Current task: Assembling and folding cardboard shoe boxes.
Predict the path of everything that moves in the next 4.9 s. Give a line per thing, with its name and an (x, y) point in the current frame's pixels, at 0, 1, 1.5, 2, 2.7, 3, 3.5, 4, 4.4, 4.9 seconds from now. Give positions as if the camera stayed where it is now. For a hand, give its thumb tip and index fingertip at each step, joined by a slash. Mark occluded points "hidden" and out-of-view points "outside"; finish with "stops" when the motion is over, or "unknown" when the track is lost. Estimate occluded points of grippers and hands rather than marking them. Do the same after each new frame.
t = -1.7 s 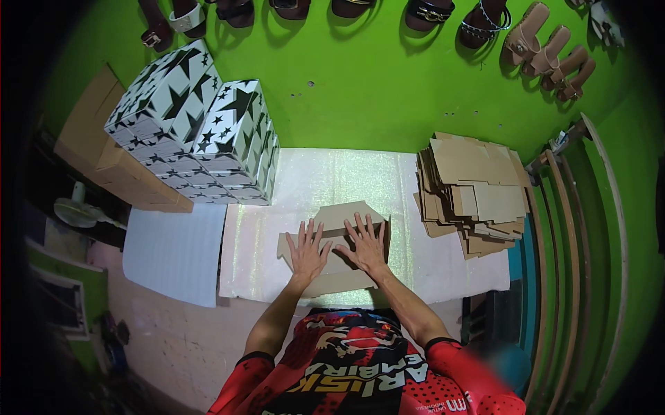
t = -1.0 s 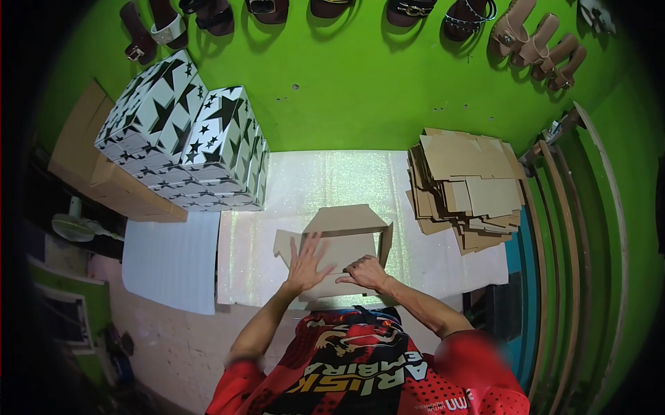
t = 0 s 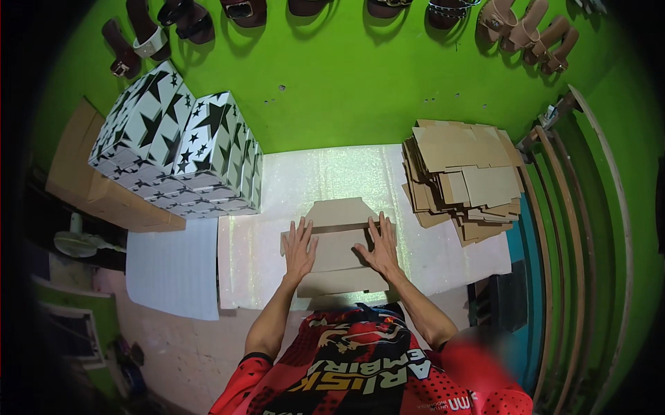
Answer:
left hand: (317, 240)/(310, 221) (309, 249)/(302, 229) (306, 244)/(297, 226) (313, 250)/(294, 225) (322, 256)/(295, 228) (321, 256)/(303, 230) (340, 269)/(329, 255) stops
right hand: (358, 246)/(372, 216) (382, 252)/(374, 238) (388, 286)/(379, 267) (369, 253)/(400, 228) (383, 249)/(387, 239) (374, 255)/(381, 236) (365, 263)/(367, 242) (365, 262)/(367, 242) (365, 262)/(363, 244) (362, 262)/(360, 245)

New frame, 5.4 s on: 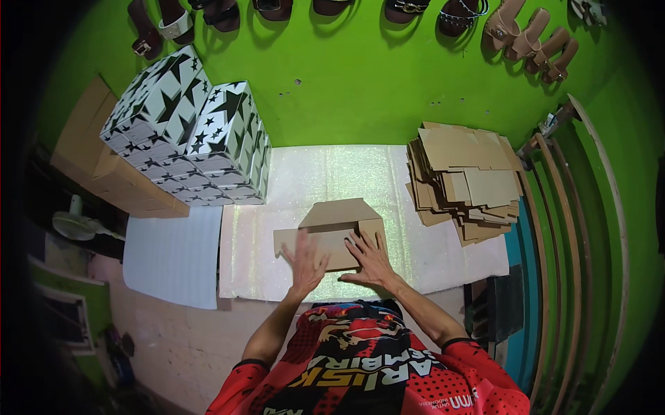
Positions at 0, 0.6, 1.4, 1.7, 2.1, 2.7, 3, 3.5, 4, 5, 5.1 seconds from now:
left hand: (331, 259)/(319, 236) (329, 268)/(317, 242) (324, 262)/(304, 235) (315, 251)/(299, 228) (313, 232)/(296, 212) (320, 242)/(315, 230) (322, 242)/(316, 223) (311, 233)/(301, 216) (298, 221)/(293, 224) (282, 249)/(283, 241) (289, 246)/(288, 236)
right hand: (343, 277)/(348, 240) (334, 273)/(340, 242) (335, 270)/(341, 240) (355, 246)/(362, 222) (374, 229)/(380, 209) (365, 229)/(378, 216) (351, 236)/(363, 217) (360, 226)/(369, 211) (373, 214)/(385, 216) (388, 231)/(385, 227) (383, 229)/(381, 222)

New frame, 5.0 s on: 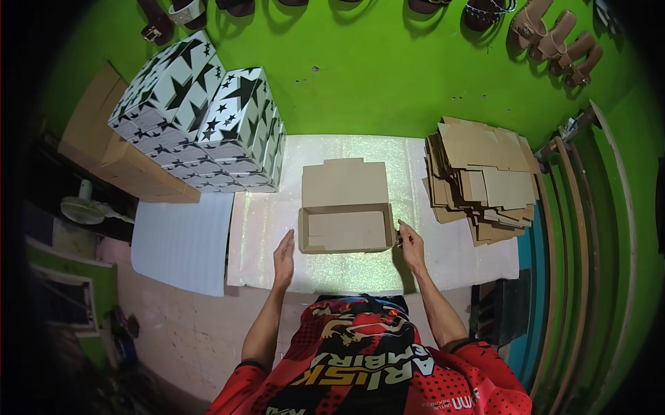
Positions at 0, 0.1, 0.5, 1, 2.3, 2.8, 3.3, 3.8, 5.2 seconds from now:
left hand: (291, 240)/(292, 231) (298, 237)/(298, 226) (304, 240)/(301, 229) (309, 248)/(301, 232) (314, 252)/(297, 225) (331, 252)/(333, 243) (322, 235)/(326, 230) (326, 259)/(327, 243) (337, 253)/(339, 225)
right hand: (400, 226)/(397, 222) (395, 224)/(393, 217) (386, 231)/(390, 220) (382, 243)/(389, 229) (398, 214)/(391, 206) (358, 251)/(356, 241) (375, 231)/(371, 225) (368, 255)/(366, 244) (356, 255)/(354, 230)

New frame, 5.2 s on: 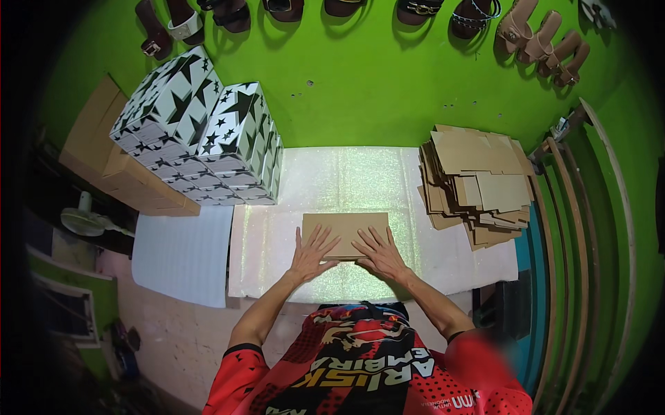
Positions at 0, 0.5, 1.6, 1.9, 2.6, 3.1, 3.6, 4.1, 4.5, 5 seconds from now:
brown cardboard shoe box: (345, 237) (342, 230) (335, 220) (319, 204) (298, 173) stops
flat cardboard box blank: (482, 166) (482, 166) (482, 166) (482, 166) (482, 166) (482, 166) (482, 166) (485, 165) (474, 167) (444, 181)
left hand: (337, 263)/(338, 236) (323, 249)/(336, 236) (334, 265)/(328, 244) (316, 247)/(309, 225) (305, 236)/(296, 202) (302, 234)/(294, 197) (292, 232)/(284, 197) (385, 196)/(375, 179) (428, 170)/(419, 174) (378, 200)/(377, 201)
right hand: (356, 264)/(353, 240) (364, 246)/(372, 222) (347, 266)/(337, 249) (335, 245)/(322, 228) (313, 219)/(300, 197) (311, 215)/(298, 191) (349, 218)/(350, 195) (466, 184)/(476, 172) (490, 174)/(499, 166) (450, 194)/(462, 179)

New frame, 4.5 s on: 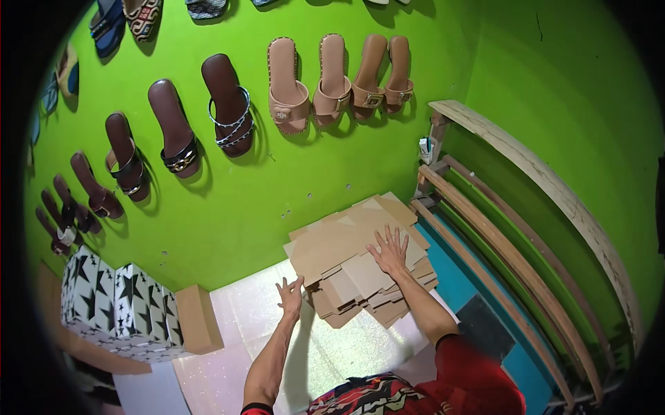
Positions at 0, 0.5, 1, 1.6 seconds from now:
flat cardboard box blank: (348, 249) (321, 281) (282, 367) (286, 373)
left hand: (302, 278)/(301, 282) (271, 323)/(274, 322) (256, 398)/(247, 396) (268, 407)/(253, 398)
right hand: (367, 247)/(377, 231) (329, 292)/(338, 269) (299, 373)/(300, 356) (278, 361)/(279, 350)

